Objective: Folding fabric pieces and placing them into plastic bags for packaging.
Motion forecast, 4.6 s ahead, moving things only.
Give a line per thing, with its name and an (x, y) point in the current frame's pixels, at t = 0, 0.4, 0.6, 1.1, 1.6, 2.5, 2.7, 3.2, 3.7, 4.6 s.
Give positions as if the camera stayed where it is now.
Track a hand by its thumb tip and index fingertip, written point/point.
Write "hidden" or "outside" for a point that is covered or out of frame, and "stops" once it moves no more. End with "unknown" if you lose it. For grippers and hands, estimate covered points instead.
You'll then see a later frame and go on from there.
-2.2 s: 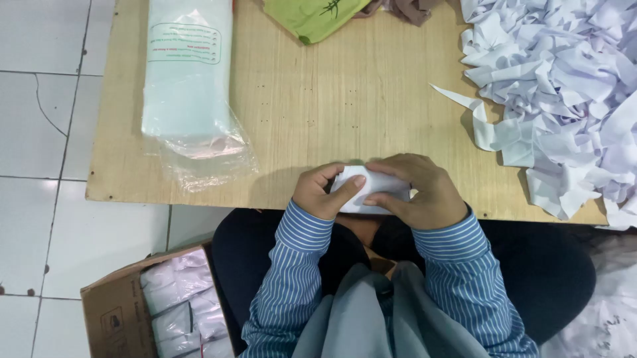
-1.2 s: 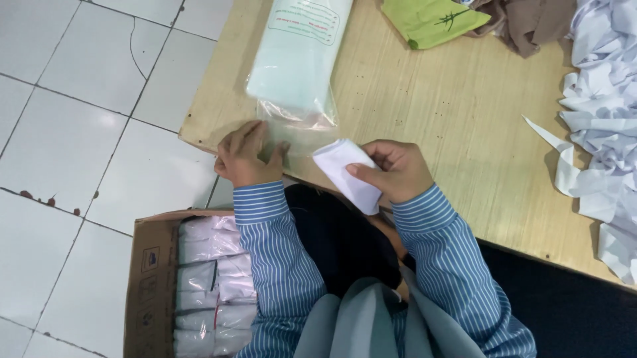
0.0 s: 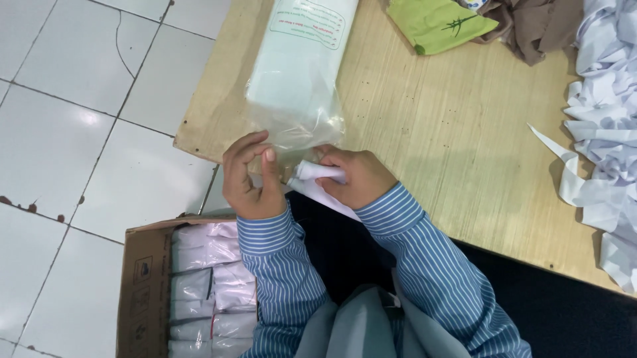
folded white fabric bundle: (320, 185) (328, 189) (362, 207) (520, 225) (526, 225) (558, 217) (553, 220) (527, 235) (554, 236) (540, 225)
single clear plastic bag: (296, 142) (266, 215) (291, 219) (472, 174) (430, 172) (435, 143) (435, 142) (487, 149) (505, 170) (457, 156)
left hand: (270, 147)/(270, 149) (192, 240)/(208, 225) (155, 259)/(201, 246) (373, 147)/(398, 114) (493, 198)/(483, 173) (492, 203)/(479, 205) (499, 209)/(479, 209) (503, 210)/(504, 199) (532, 228)/(525, 208) (455, 177)/(427, 156)
right hand: (319, 185)/(321, 170) (324, 188)/(324, 173) (356, 203)/(360, 187) (518, 212)/(523, 182) (531, 213)/(533, 194) (567, 203)/(575, 198) (560, 206)/(567, 200) (525, 236)/(526, 223) (560, 244)/(564, 229) (555, 217)/(549, 211)

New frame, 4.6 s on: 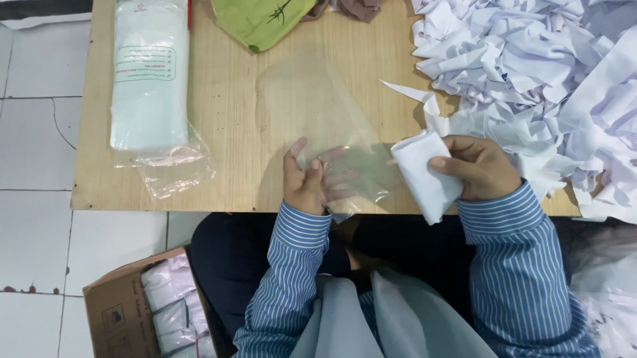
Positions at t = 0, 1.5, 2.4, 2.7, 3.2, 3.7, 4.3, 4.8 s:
folded white fabric bundle: (426, 174) (409, 168) (407, 167) (438, 155) (401, 170) (401, 170) (407, 175) (401, 171)
single clear plastic bag: (323, 134) (334, 124) (346, 119) (346, 110) (344, 100) (343, 98) (348, 101) (374, 111)
left hand: (316, 157)/(306, 142) (372, 194)/(342, 161) (364, 183)/(364, 182) (359, 164)/(358, 168) (368, 158)/(363, 160) (355, 149)/(352, 157) (384, 160)/(381, 158) (394, 175)/(395, 171)
right hand: (434, 162)/(431, 157) (410, 157)/(417, 153) (409, 158)/(417, 151) (439, 143)/(448, 135) (403, 165)/(411, 157) (403, 168)/(409, 162) (409, 165)/(418, 158) (407, 161)/(413, 156)

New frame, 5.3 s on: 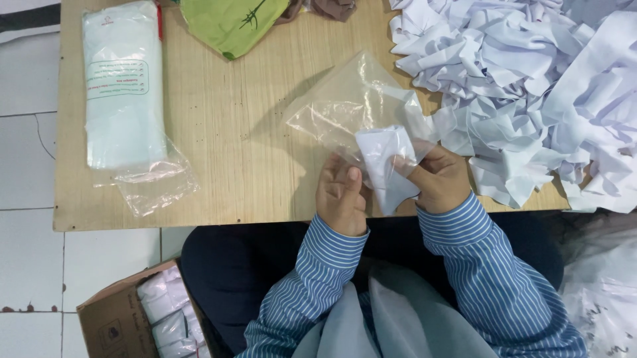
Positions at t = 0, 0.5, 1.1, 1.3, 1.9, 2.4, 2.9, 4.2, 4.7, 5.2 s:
folded white fabric bundle: (387, 167) (380, 180) (351, 172) (354, 172) (348, 178) (323, 171) (337, 164) (342, 178) stops
single clear plastic bag: (358, 117) (357, 122) (323, 127) (333, 124) (348, 144) (339, 146) (364, 151) (352, 158) (355, 162) (341, 155)
left hand: (360, 168)/(340, 151) (348, 165)/(350, 179) (329, 158)/(329, 165) (344, 163)/(338, 167) (342, 168)/(338, 145) (330, 165)/(329, 152) (370, 176)/(372, 183) (313, 160)/(292, 138) (311, 163)/(293, 144) (323, 165)/(304, 143)
right hand: (392, 160)/(401, 152) (380, 181)/(388, 170) (370, 186)/(376, 170) (372, 186)/(375, 175) (359, 194)/(363, 176) (352, 199)/(359, 187) (362, 193)/(372, 185) (365, 184)/(382, 159) (376, 175)/(380, 166) (356, 197)/(361, 176)

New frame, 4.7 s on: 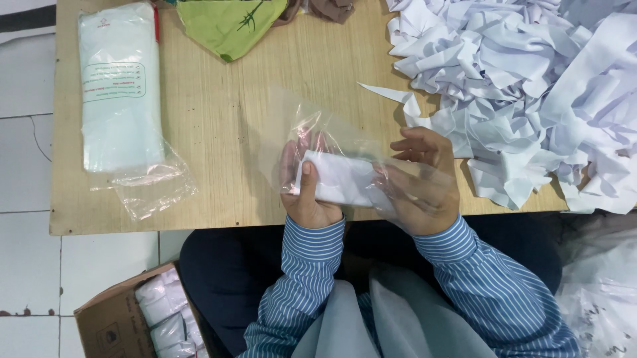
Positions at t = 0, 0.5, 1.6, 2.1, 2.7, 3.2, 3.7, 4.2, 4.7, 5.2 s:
folded white fabric bundle: (340, 181) (342, 186) (348, 173) (350, 165) (343, 171) (323, 166) (256, 161) (235, 154) (219, 134) (219, 134)
single clear plastic bag: (353, 164) (339, 158) (357, 148) (373, 152) (368, 157) (358, 162) (304, 168) (260, 186) (241, 165) (222, 166)
left hand: (309, 166)/(291, 147) (321, 168)/(302, 146) (364, 191)/(355, 160) (391, 187)/(386, 198) (383, 193)/(364, 160) (315, 161)/(317, 141) (271, 150)/(275, 150) (222, 181)/(184, 166) (306, 226)/(271, 193) (337, 218)/(322, 189)
right hand: (374, 178)/(378, 169) (354, 199)/(359, 178) (371, 189)/(370, 174) (376, 188)/(379, 174) (373, 191)/(376, 181) (376, 182)/(378, 168) (397, 158)/(387, 147) (344, 209)/(328, 192) (345, 203)/(333, 193) (347, 203)/(336, 192)

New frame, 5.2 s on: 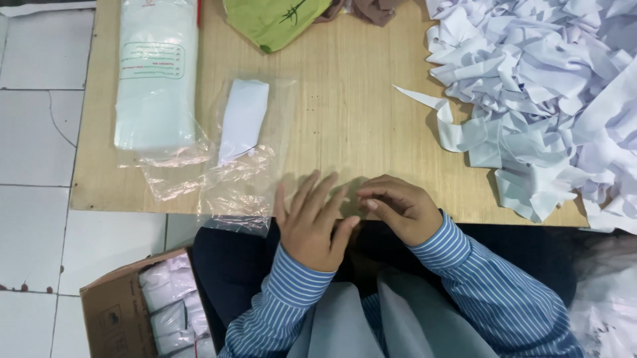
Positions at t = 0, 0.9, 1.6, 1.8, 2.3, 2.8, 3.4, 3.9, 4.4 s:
rounded triangular white fabric piece: hidden hidden hidden hidden hidden (545, 84) (555, 94) (537, 105) (487, 85)
left hand: (360, 216)/(347, 186) (473, 192)/(484, 169) (467, 102)/(483, 79) (446, 89)/(454, 64) (500, 156)/(516, 143) (519, 105)/(534, 85) (508, 107)/(506, 101) (506, 145)/(511, 111) (451, 55)/(458, 56)
right hand: (368, 202)/(358, 191) (506, 213)/(552, 176) (563, 146)/(574, 134) (563, 145)/(576, 132) (572, 140)/(574, 133) (520, 153)/(534, 135) (487, 175)/(509, 150) (510, 166)/(536, 142) (492, 174)/(488, 154)

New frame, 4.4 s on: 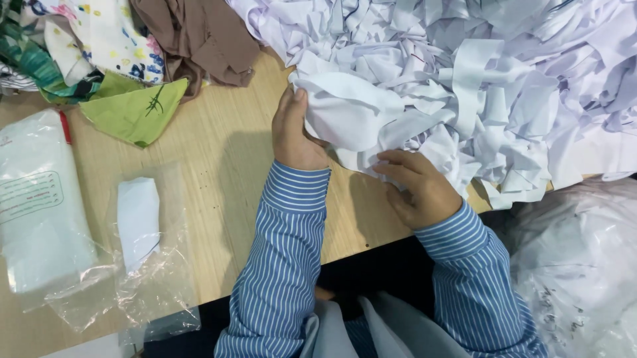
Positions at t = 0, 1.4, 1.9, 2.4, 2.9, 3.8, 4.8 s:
rounded triangular white fabric piece: (346, 111) (314, 207) (319, 214) (280, 207) (278, 209) (252, 215) (252, 215)
white fabric strip: hidden hidden hidden hidden (385, 135) (385, 135) (381, 120)
left hand: (306, 94)/(316, 90) (284, 194)/(295, 212) (284, 239)/(271, 198) (239, 207)/(210, 184) (231, 233)/(199, 203) (346, 175)/(344, 159) (371, 124)/(380, 112)
right hand: (388, 185)/(376, 169) (344, 199)/(341, 186) (349, 185)/(355, 175) (323, 217)/(312, 190) (329, 206)/(320, 188) (392, 166)/(394, 162) (430, 140)/(424, 139)

